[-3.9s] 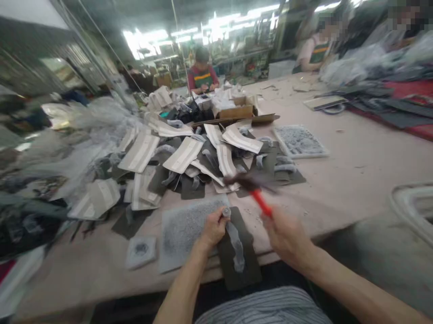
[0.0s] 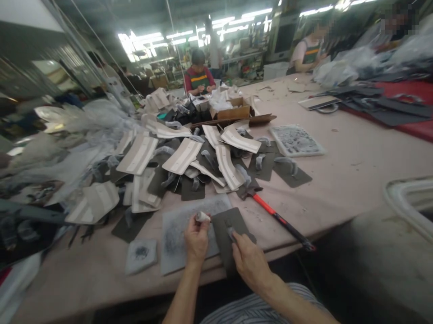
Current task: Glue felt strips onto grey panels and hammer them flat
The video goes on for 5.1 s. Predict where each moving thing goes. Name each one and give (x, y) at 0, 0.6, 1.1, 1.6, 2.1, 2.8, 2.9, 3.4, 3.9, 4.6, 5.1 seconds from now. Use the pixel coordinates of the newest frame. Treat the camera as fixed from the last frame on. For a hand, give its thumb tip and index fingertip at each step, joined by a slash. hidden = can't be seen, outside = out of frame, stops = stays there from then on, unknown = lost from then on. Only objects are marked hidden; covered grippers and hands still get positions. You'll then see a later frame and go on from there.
red-handled claw hammer: (276, 216) (271, 212) (272, 221) (271, 223) (261, 217) (271, 217) (269, 215) (278, 220) stops
small metal cylindrical punch: (202, 218) (215, 212) (218, 212) (220, 212) (223, 215) (224, 215) (223, 215) (202, 206) (215, 212) (221, 210) (219, 213)
grey panel with wrapped handle: (233, 238) (236, 245) (236, 245) (236, 245) (236, 245) (236, 245) (236, 245) (238, 251) (246, 236) (241, 245) (234, 250)
left hand: (208, 217)/(205, 214) (220, 212)/(218, 210) (223, 212)/(221, 211) (224, 216)/(224, 212) (226, 219)/(227, 215) (226, 220)/(228, 215) (226, 219)/(227, 213) (209, 205)/(207, 204) (223, 215)/(220, 212) (226, 213)/(225, 209) (225, 214)/(225, 212)
right hand: (234, 243)/(229, 232) (259, 218)/(260, 212) (268, 222)/(269, 223) (261, 215)/(264, 219) (258, 218)/(264, 223) (272, 220)/(274, 222) (271, 221)/(267, 212) (237, 247)/(233, 246) (233, 233)/(238, 223) (235, 238)/(233, 221) (230, 241)/(228, 231)

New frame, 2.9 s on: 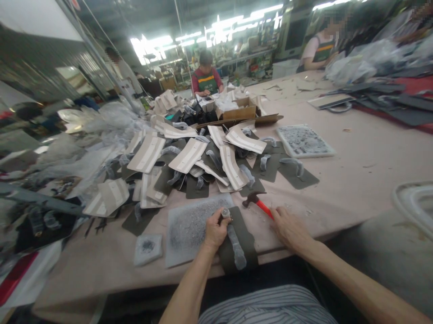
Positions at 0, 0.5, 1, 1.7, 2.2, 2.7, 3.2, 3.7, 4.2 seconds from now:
red-handled claw hammer: (272, 215) (281, 220) (281, 220) (281, 220) (281, 220) (281, 219) (273, 223) (274, 190) (272, 221)
small metal cylindrical punch: (225, 213) (205, 203) (217, 210) (224, 208) (221, 211) (223, 212) (226, 214) stops
grey panel with wrapped handle: (238, 243) (239, 248) (247, 235) (242, 243) (235, 248) stops
left hand: (228, 218)/(230, 212) (212, 202)/(209, 202) (225, 213)/(222, 210) (229, 211)/(227, 207) (228, 212)/(227, 211) (228, 214)/(228, 212) (229, 218)/(232, 216) stops
right hand: (273, 221)/(269, 212) (238, 245)/(234, 243) (235, 230)/(240, 222) (236, 236)/(235, 220) (231, 239)/(230, 229) (280, 219)/(284, 215) (269, 222)/(271, 230) (271, 202)/(276, 209) (271, 223)/(275, 226)

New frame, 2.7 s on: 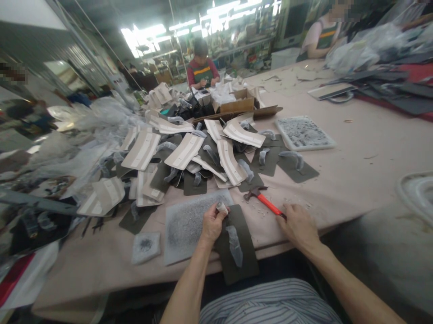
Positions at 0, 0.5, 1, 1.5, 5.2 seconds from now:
red-handled claw hammer: (281, 214) (273, 219) (274, 185) (271, 216) (280, 217)
grey panel with wrapped handle: (296, 166) (296, 166) (296, 166) (296, 166) (293, 179)
right hand: (279, 214)/(283, 210) (268, 218)/(271, 225) (271, 198)/(277, 206) (271, 218)/(274, 221) (288, 169)/(294, 167)

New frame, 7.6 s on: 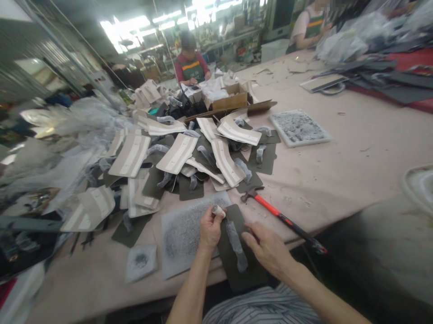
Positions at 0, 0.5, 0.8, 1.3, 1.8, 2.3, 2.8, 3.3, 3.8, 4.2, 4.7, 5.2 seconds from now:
red-handled claw hammer: (281, 217) (277, 215) (270, 208) (313, 174) (273, 212) (278, 216) (278, 216) (278, 216) (277, 215) (267, 215) (318, 171) (272, 218)
small metal cylindrical punch: (219, 212) (222, 211) (224, 213) (225, 213) (224, 214) (215, 206) (200, 212) (220, 211) (220, 210) (225, 213) stops
left hand: (222, 212)/(223, 209) (226, 215)/(229, 211) (227, 217)/(230, 213) (227, 218)/(231, 214) (227, 217)/(230, 214) (223, 208)/(221, 207) (207, 212)/(205, 208) (225, 211)/(225, 208) (224, 211)/(226, 209) (227, 216)/(230, 212) stops
right hand: (246, 232)/(243, 226) (276, 219)/(276, 221) (264, 216)/(269, 224) (285, 201)/(287, 206) (271, 215)/(271, 214) (235, 259)/(231, 256) (232, 231)/(232, 224) (233, 238)/(231, 226) (279, 219)/(279, 218) (264, 219)/(267, 225) (297, 196)/(297, 201) (272, 220)/(275, 224)

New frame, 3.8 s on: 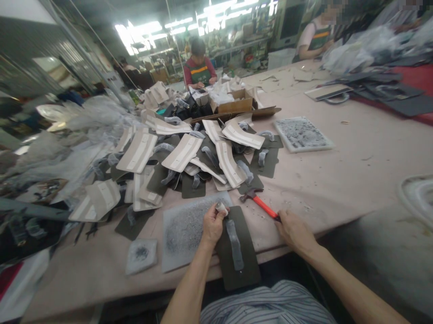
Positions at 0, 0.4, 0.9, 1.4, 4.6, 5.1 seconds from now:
red-handled claw hammer: (276, 217) (267, 216) (315, 172) (272, 219) hidden (277, 221)
small metal cylindrical punch: (221, 209) (225, 212) (227, 212) (227, 213) (206, 220) (206, 219)
left hand: (225, 210)/(227, 208) (228, 215)/(231, 212) (229, 216)/(232, 213) (229, 217)/(232, 213) (212, 221)/(209, 217) unknown
right hand: (278, 221)/(278, 221) (263, 219)/(266, 226) (294, 194)/(295, 200) (271, 221)/(274, 226) (240, 185)/(238, 178) (261, 157)/(265, 152)

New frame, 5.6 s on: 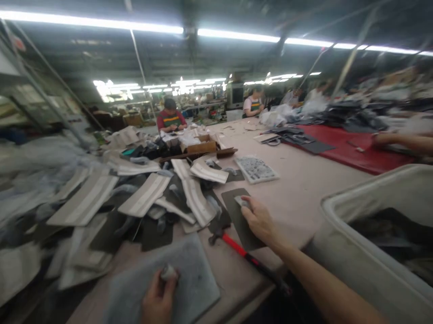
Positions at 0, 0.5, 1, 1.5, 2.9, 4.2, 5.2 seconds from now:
red-handled claw hammer: (249, 258) (249, 258) (249, 258) (244, 252) (233, 258) (248, 254) (248, 254)
small metal cylindrical punch: (168, 273) (159, 278) (186, 258) (187, 258) (193, 259) (183, 258) (187, 263)
grey panel with wrapped handle: (245, 217) (207, 303) (210, 312) (214, 311) (214, 311) (209, 309) (209, 309)
left hand: (177, 276)/(174, 272) (166, 276)/(163, 272) (191, 258)/(192, 254) (191, 257)/(192, 255) (197, 266)/(199, 257) (192, 258)/(190, 255) (194, 265)/(194, 260)
right hand: (242, 208)/(238, 200) (208, 296)/(203, 281) (207, 303)/(202, 290) (244, 254)/(245, 249) (232, 264)/(239, 269) (200, 298)/(200, 273) (205, 289)/(204, 277)

